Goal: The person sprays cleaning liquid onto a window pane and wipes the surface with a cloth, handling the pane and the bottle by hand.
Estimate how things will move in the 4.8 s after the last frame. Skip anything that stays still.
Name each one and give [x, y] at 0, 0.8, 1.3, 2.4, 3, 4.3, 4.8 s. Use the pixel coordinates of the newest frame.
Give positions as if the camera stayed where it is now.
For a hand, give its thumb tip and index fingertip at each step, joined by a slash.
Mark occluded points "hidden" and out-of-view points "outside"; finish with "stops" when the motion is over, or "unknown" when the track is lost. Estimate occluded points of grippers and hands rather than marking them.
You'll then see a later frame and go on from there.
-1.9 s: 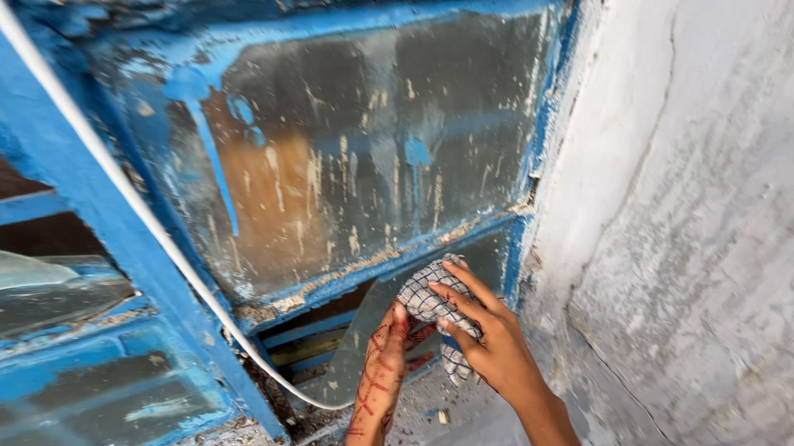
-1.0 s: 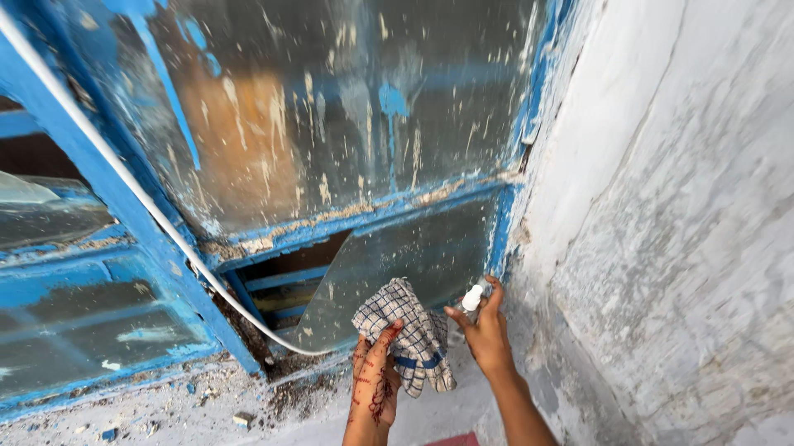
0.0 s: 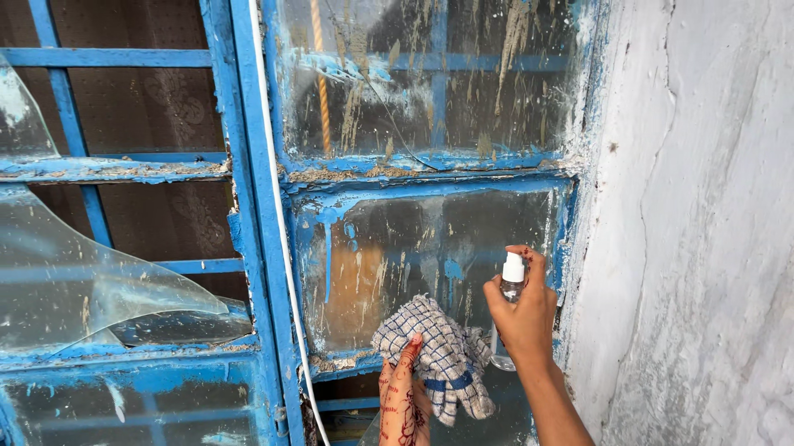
checkered cloth with blue stripe: [433, 353] [367, 400] [420, 429] [501, 404] outside [403, 260] [384, 240]
small clear spray bottle with white nozzle: [507, 313] [405, 354] [479, 385] [577, 373] outside hidden hidden
left hand: [406, 346]/[409, 338] [357, 384]/[334, 404] [412, 412]/[379, 437] [488, 382]/[459, 399] outside [401, 278]/[384, 234] [370, 273]/[353, 240]
right hand: [496, 278]/[513, 248] [390, 340]/[397, 305] [458, 372]/[469, 335] [560, 341]/[588, 311] outside [409, 299]/[421, 252] [382, 288]/[371, 247]

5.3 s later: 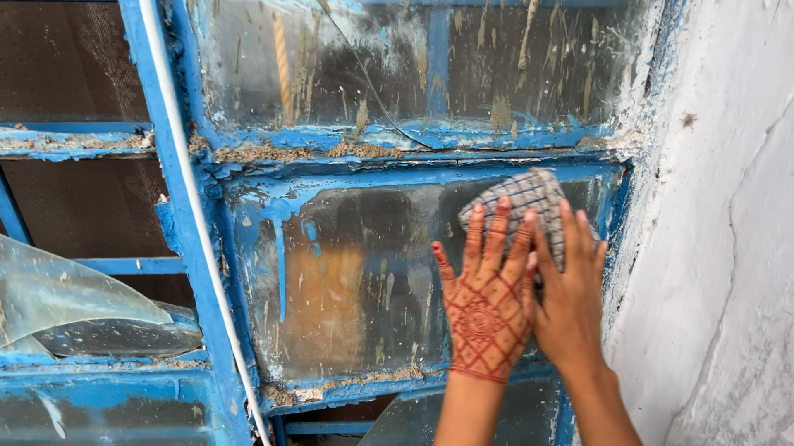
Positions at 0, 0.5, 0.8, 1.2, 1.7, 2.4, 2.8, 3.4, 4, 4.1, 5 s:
checkered cloth with blue stripe: [524, 221] [487, 212] [364, 227] [329, 270] [544, 282] [372, 318] [336, 319] [552, 302] [567, 202] [553, 213] [331, 236]
left hand: [529, 260]/[529, 214] [474, 246]/[477, 198] [338, 266]/[338, 217] [315, 316]/[303, 273] [546, 325]/[534, 282] [340, 365]/[337, 318] [319, 367]/[303, 321] [553, 345]/[544, 301] [550, 232]/[573, 172] [531, 242]/[554, 190] [335, 277]/[312, 223]
right hand: [523, 265]/[530, 216] [472, 256]/[483, 211] [335, 281]/[351, 232] [316, 324]/[309, 284] [543, 326]/[540, 289] [347, 369]/[352, 328] [326, 371]/[312, 334] [560, 358]/[556, 307] [548, 239]/[559, 195] [519, 255]/[544, 207] [323, 297]/[345, 236]

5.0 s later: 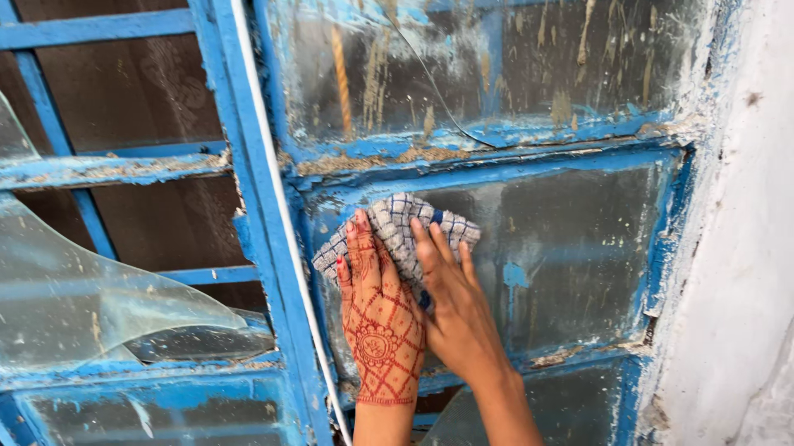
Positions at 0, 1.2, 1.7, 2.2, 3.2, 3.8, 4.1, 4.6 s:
checkered cloth with blue stripe: [397, 239] [476, 242] [405, 258] [460, 271] [459, 264] [490, 259] [594, 243] [521, 241]
left hand: [399, 277]/[375, 228] [472, 276]/[471, 224] [394, 295]/[384, 243] [472, 304]/[440, 259] [445, 307]/[431, 260] [492, 297]/[466, 253] [600, 277]/[591, 228] [502, 279]/[503, 230]
right hand: [395, 297]/[418, 239] [465, 290]/[488, 239] [387, 318]/[404, 255] [475, 317]/[463, 266] [441, 307]/[459, 261] [484, 305]/[491, 257] [607, 291]/[606, 235] [498, 285]/[518, 234]

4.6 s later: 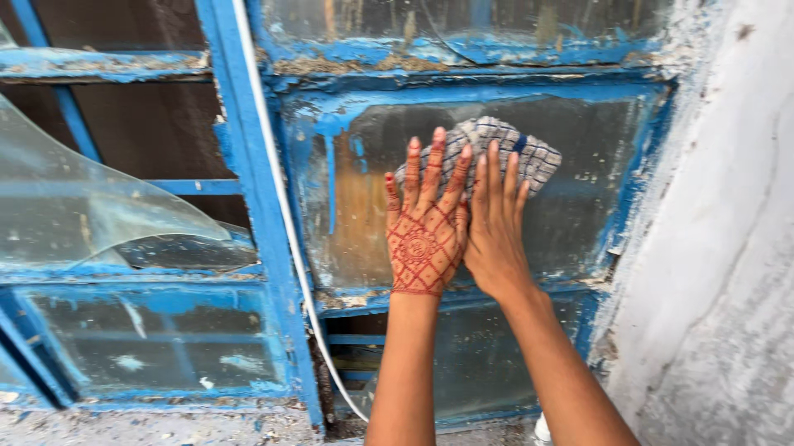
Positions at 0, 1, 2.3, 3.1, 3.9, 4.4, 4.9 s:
checkered cloth with blue stripe: [484, 161] [591, 168] [393, 195] [544, 215] [405, 197] [582, 204] [446, 170]
left hand: [463, 197]/[467, 147] [592, 198]/[594, 151] [385, 233]/[367, 191] [522, 245]/[528, 203] [394, 240]/[374, 196] [575, 236]/[568, 192] [418, 210]/[417, 160]
right hand: [460, 205]/[482, 155] [593, 211]/[606, 154] [386, 241]/[387, 197] [494, 266]/[551, 214] [397, 250]/[391, 197] [578, 261]/[590, 197] [428, 219]/[434, 161]

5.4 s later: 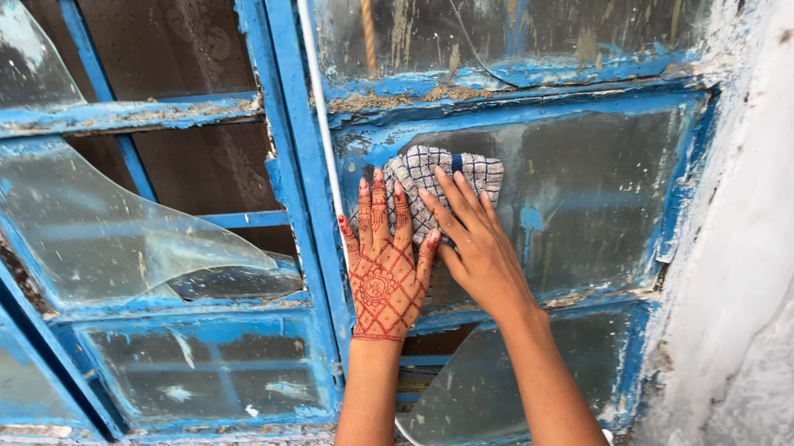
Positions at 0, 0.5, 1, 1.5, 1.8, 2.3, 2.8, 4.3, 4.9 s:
checkered cloth with blue stripe: [432, 190] [478, 239] [507, 350] [577, 414] [585, 395] [537, 445] outside outside [545, 371]
left hand: [434, 234]/[397, 186] [445, 274]/[450, 213] [499, 324]/[483, 295] [515, 414]/[469, 309] outside/[534, 324] [499, 362]/[455, 370] [533, 419]/[538, 421] outside/[493, 416] [495, 322]/[459, 296]
right hand: [440, 243]/[422, 189] [499, 250]/[501, 200] [526, 316]/[520, 279] [555, 326]/[547, 311] [569, 301]/[559, 297] [627, 372]/[602, 368] [611, 436]/[614, 396] [634, 394]/[606, 399] [600, 309]/[640, 277]

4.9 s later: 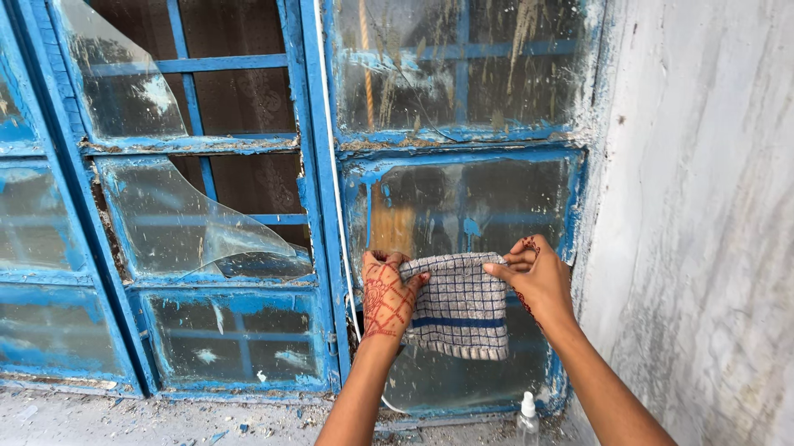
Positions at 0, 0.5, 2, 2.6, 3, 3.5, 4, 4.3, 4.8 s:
checkered cloth with blue stripe: [454, 305] [420, 200] [497, 182] [401, 217] [528, 233] [485, 222] [387, 233] [469, 213] [508, 179]
left hand: [426, 275]/[407, 260] [387, 172]/[375, 150] [483, 197]/[486, 170] [400, 236]/[390, 210] [525, 247]/[520, 221] [473, 238]/[472, 213] [383, 245]/[370, 220] [469, 225]/[460, 197] [504, 191]/[509, 162]
right hand: [485, 267]/[512, 252] [452, 168]/[457, 160] [490, 193]/[502, 168] [406, 232]/[407, 209] [529, 241]/[535, 220] [480, 234]/[487, 209] [387, 242]/[385, 219] [477, 224]/[476, 201] [510, 190]/[517, 166]

